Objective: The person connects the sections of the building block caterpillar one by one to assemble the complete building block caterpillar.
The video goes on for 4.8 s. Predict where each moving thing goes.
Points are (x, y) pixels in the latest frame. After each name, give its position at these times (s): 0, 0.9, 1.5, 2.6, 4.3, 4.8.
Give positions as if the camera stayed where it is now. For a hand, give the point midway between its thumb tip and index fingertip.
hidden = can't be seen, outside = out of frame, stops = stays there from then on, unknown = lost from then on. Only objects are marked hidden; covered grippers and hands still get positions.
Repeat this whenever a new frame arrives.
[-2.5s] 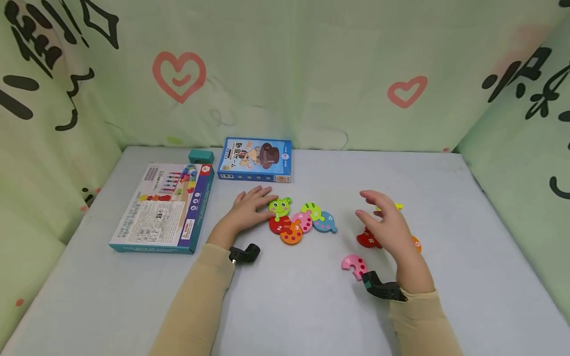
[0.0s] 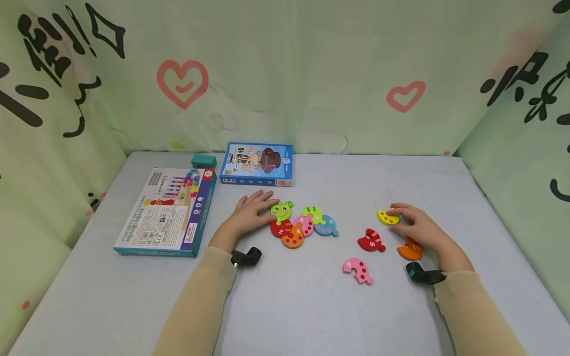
yellow caterpillar block: (388, 218) (390, 213) (344, 230) (339, 235) stops
right hand: (392, 219) (394, 213) (350, 227) (353, 227) (381, 238) (377, 240)

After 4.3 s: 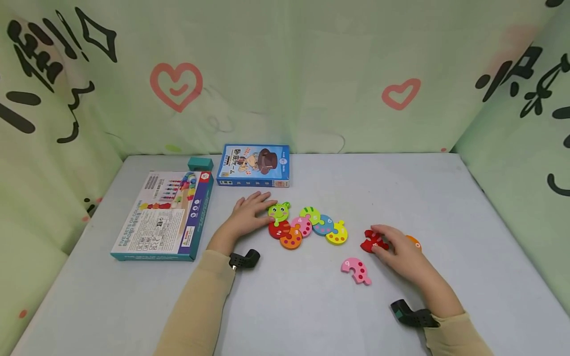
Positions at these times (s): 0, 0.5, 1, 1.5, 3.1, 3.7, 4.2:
red striped caterpillar block: (373, 241) (374, 240) (373, 240) (365, 226) (346, 222) stops
right hand: (379, 237) (376, 238) (376, 238) (366, 227) (348, 222) (361, 238) (356, 267)

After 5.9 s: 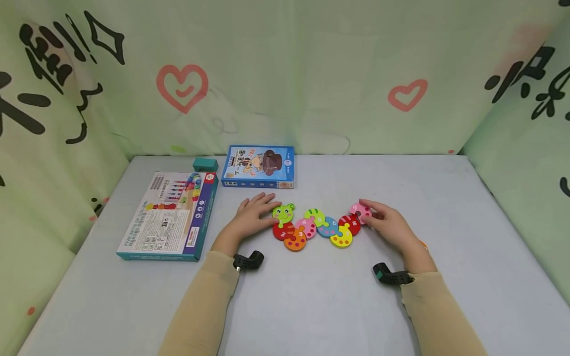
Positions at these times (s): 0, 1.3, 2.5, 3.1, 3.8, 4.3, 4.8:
orange caterpillar tail block: (426, 247) (426, 247) (413, 248) (374, 223) stops
right hand: (367, 208) (362, 212) (410, 242) (373, 219) stops

